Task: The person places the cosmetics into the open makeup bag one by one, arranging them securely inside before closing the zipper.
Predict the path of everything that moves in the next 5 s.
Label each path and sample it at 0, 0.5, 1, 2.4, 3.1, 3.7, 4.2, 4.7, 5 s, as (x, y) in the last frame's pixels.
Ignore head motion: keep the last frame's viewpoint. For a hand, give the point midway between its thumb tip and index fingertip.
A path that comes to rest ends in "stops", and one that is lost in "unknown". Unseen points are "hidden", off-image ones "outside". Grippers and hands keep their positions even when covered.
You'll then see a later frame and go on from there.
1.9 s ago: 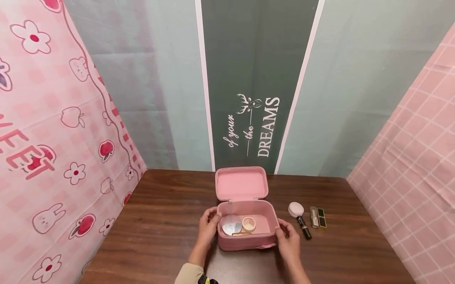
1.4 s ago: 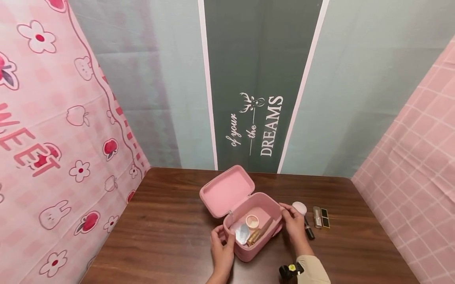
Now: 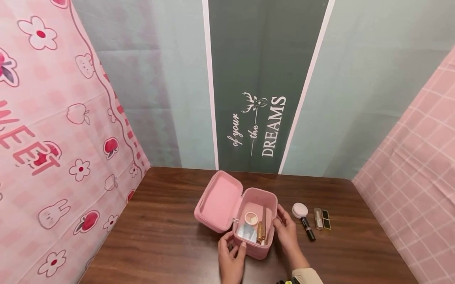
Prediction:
left hand: (243, 240) (250, 247) (212, 222) (214, 232) stops
right hand: (281, 214) (281, 211) (280, 229) (306, 225) (322, 228) (317, 233) (317, 235) (315, 232) (313, 230)

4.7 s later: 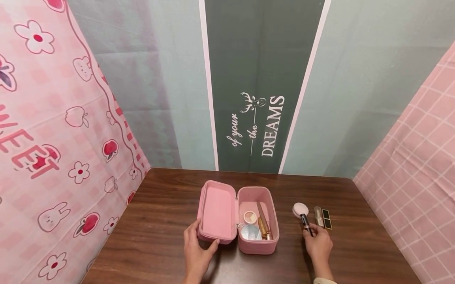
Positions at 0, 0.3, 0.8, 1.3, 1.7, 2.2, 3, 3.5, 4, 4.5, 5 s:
slim black cosmetic tube: (307, 226) (304, 224) (300, 218) (295, 213) (293, 206) (288, 201) (277, 197) (271, 197) (255, 210) stops
right hand: (315, 232) (313, 230) (307, 224) (303, 219) (301, 212) (296, 205) (284, 198) (278, 196) (278, 201) (273, 204) (273, 212)

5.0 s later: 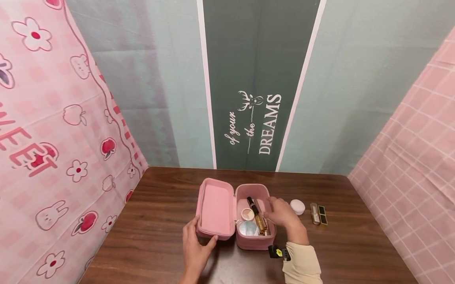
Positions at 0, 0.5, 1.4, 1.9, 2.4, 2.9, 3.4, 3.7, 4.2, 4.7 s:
round pale pink compact: (297, 207) (297, 207) (297, 207) (296, 207) (296, 206) (297, 206) (296, 208) (295, 209) (293, 210) (285, 205)
right hand: (271, 208) (280, 213) (298, 215) (305, 211) (307, 211) (306, 209) (306, 210) (303, 212) (301, 214) (293, 209)

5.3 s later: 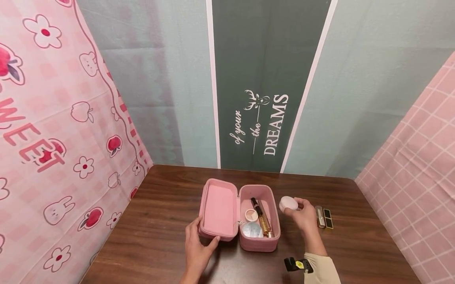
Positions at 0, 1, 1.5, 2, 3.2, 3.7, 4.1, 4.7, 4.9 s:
round pale pink compact: (288, 204) (269, 203) (260, 198) (251, 199) (250, 203) stops
right hand: (297, 207) (277, 207) (268, 201) (258, 203) (255, 207) (254, 206) (255, 203) (255, 204) (257, 209)

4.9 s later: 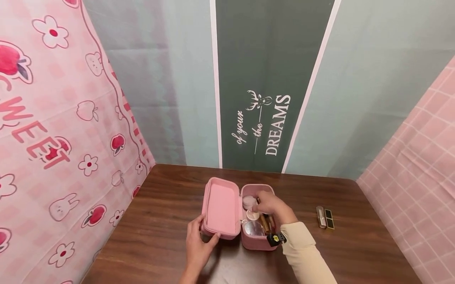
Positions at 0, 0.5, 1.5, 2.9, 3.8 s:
right hand: (258, 208) (268, 214) (293, 218) (329, 217) (331, 218)

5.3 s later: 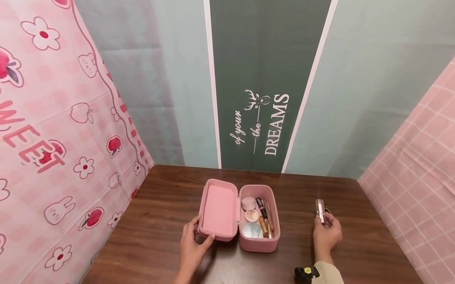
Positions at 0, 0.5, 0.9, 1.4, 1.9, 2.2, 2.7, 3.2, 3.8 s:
clear-capped metallic lipstick: (321, 211) (312, 215) (305, 215) (295, 206) (284, 199) (278, 196) (273, 197) (268, 204) (263, 213)
right hand: (329, 218) (321, 223) (313, 222) (303, 211) (293, 202) (287, 201) (280, 199) (277, 201) (274, 205)

